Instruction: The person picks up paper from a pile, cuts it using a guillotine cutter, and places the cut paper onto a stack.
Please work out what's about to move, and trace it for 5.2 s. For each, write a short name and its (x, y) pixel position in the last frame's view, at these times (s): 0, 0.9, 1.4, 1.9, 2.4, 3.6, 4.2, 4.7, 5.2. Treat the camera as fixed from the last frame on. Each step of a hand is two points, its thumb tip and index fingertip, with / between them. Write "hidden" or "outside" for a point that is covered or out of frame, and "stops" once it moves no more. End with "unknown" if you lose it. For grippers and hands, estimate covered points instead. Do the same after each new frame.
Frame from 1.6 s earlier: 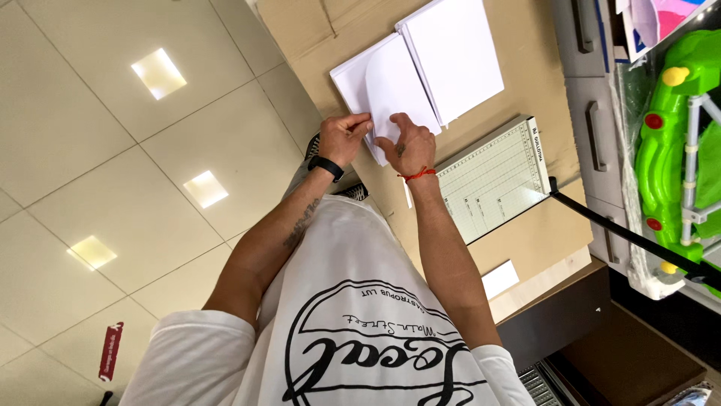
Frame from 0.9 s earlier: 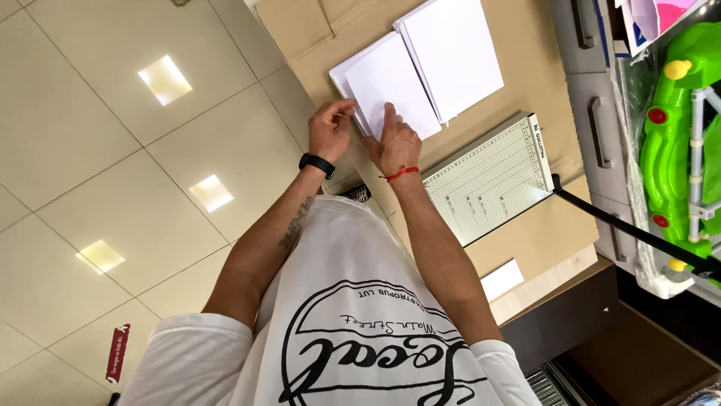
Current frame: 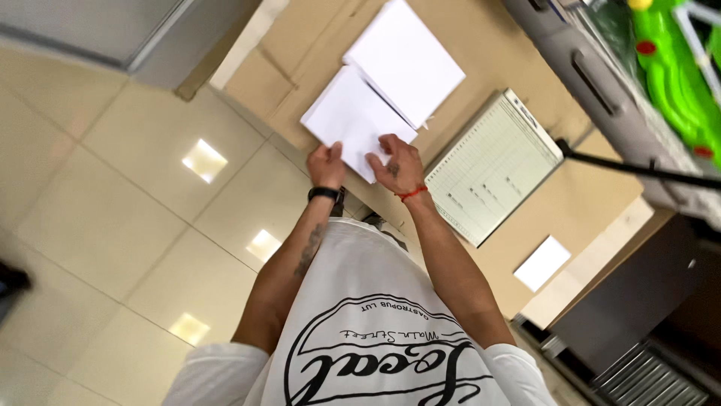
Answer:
black guillotine blade arm: (648, 171) (648, 171) (648, 171) (648, 171) (648, 171) (648, 171) (568, 241) (496, 225) (608, 258)
white paper sheets: (356, 120) (497, 207) (527, 203) (527, 200) (527, 198) (536, 198) (536, 197) (538, 202) (546, 204)
left hand: (337, 144)/(342, 147) (488, 238)/(480, 240) (519, 192)/(535, 181) (519, 194)/(533, 178) (519, 194)/(531, 177) (526, 203)/(540, 186) (525, 203)/(538, 192) (526, 209)/(539, 196) (529, 207)/(546, 194)
right hand: (367, 154)/(377, 140) (518, 239)/(517, 239) (540, 229)/(539, 229) (541, 225)/(539, 224) (543, 225)/(541, 224) (612, 227)/(612, 229) (539, 293)/(543, 305) (452, 270)/(451, 274) (614, 311)/(568, 291)

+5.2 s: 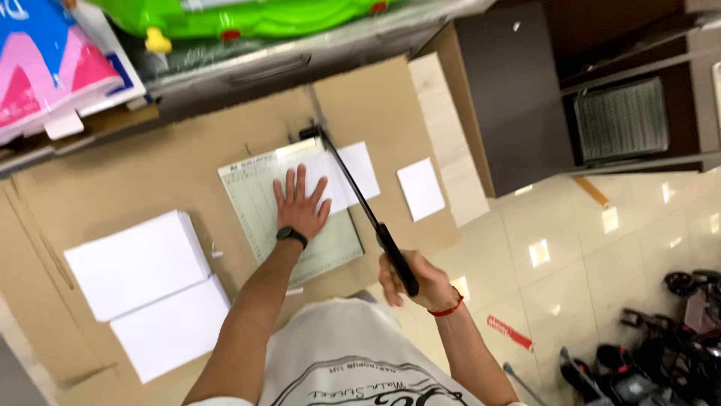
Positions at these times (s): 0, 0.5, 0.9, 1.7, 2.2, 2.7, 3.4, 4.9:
black guillotine blade arm: (370, 214) (353, 114) stops
white paper sheets: hidden hidden hidden (176, 320) (176, 320) (167, 316) (169, 314) (288, 236)
left hand: (330, 199)/(327, 177) (333, 196)/(331, 173) (340, 194)/(337, 171) (302, 301)/(293, 287) (228, 363)/(218, 352) (199, 372)/(164, 366) (193, 373)/(161, 369) (283, 264)/(287, 268)
right hand: (411, 251)/(378, 270) (351, 172)/(350, 174) (346, 191)/(348, 190) (251, 304)/(258, 293) (220, 344)/(203, 329) (209, 348)/(187, 331) (207, 348)/(179, 329) (328, 256)/(329, 252)

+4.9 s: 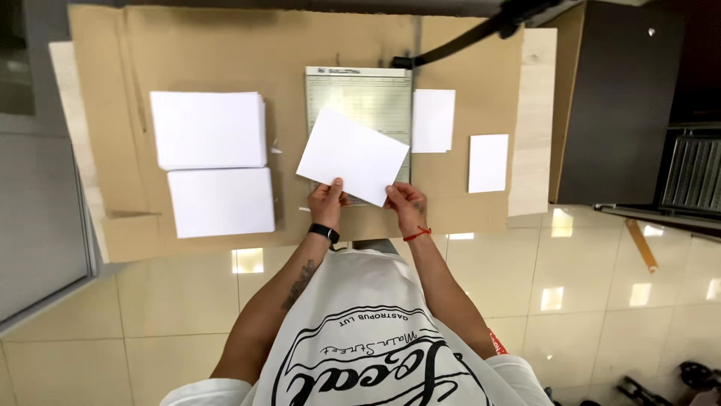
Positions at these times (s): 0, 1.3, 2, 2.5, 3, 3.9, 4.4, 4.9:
black guillotine blade arm: (479, 32) (479, 32) (479, 32) (479, 32) (479, 32) (466, 119) (418, 148) (481, 106)
white paper sheets: (353, 156) (412, 123) (413, 121) (412, 122) (412, 122) (420, 115) stops
left hand: (341, 179)/(343, 184) (388, 128)/(394, 110) (388, 127)/(394, 109) (389, 128)/(395, 110) (397, 128)/(400, 108) (405, 126)/(412, 105) stops
right hand: (387, 186)/(388, 184) (449, 131)/(449, 131) (448, 129)/(449, 130) (448, 129)/(450, 130) (450, 127)/(452, 129) (468, 164)/(479, 170) (408, 219)/(409, 226) (531, 128)/(479, 158)

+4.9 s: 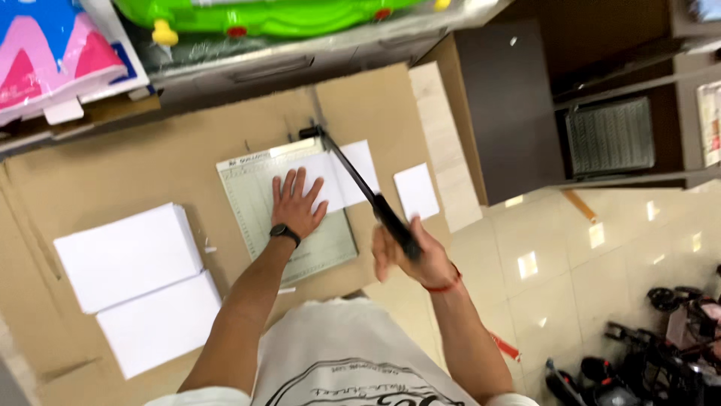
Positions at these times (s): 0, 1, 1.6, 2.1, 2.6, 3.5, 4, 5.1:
black guillotine blade arm: (370, 196) (332, 105) stops
white paper sheets: (336, 177) (350, 175) (385, 259) (339, 256) (303, 245) (313, 237) (422, 192) (405, 193)
left hand: (327, 199)/(323, 177) (354, 179)/(353, 152) (382, 262)/(385, 239) (317, 253)/(314, 248) (288, 241)/(288, 235) (293, 238)/(296, 231) (328, 241)/(329, 233) (243, 340)/(240, 328)
right hand: (414, 208)/(382, 243) (366, 182)/(369, 184) (390, 277)/(388, 279) (363, 254)/(362, 251) (320, 237)/(317, 231) (334, 236)/(333, 231) (428, 207)/(424, 209) (206, 332)/(193, 317)

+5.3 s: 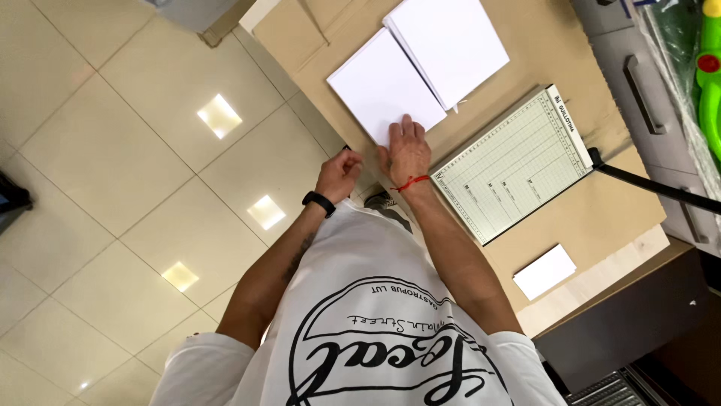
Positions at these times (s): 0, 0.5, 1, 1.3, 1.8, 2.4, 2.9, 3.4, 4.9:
left hand: (360, 165)/(363, 157) (355, 139)/(356, 109) (347, 139)/(351, 108) (352, 139)/(353, 109) (354, 131)/(357, 106) (364, 133)/(368, 128) (369, 129)/(373, 126) stops
right hand: (381, 148)/(393, 129) (377, 142)/(388, 119) (374, 143)/(389, 116) (382, 141)/(392, 115) (375, 143)/(390, 114) (379, 142)/(394, 113) stops

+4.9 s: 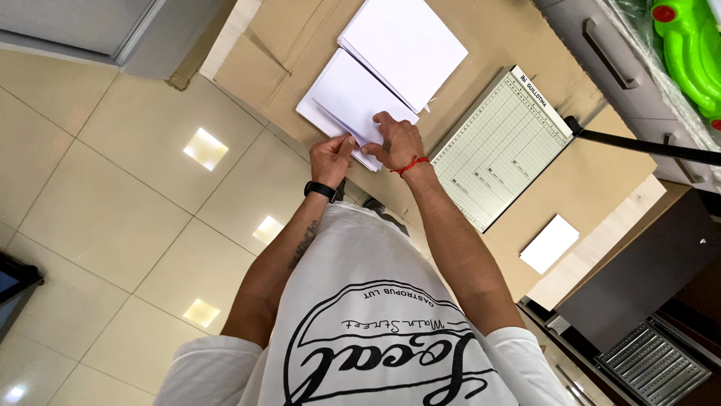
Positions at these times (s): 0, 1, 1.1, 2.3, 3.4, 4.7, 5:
white paper sheets: (360, 101) (362, 101) (362, 101) (355, 109) (511, 192) (541, 183) (545, 182)
left hand: (351, 139)/(354, 134) (353, 137)/(353, 132) (352, 137)/(355, 134) (340, 135)/(345, 140) (477, 170)/(501, 164) (529, 170)/(545, 156) (529, 171)/(544, 156)
right hand: (364, 149)/(375, 120) (365, 148)/(377, 122) (365, 147)/(377, 122) (362, 156)/(374, 128) (536, 220)/(543, 214) (550, 207)/(549, 206) (556, 206)/(554, 206)

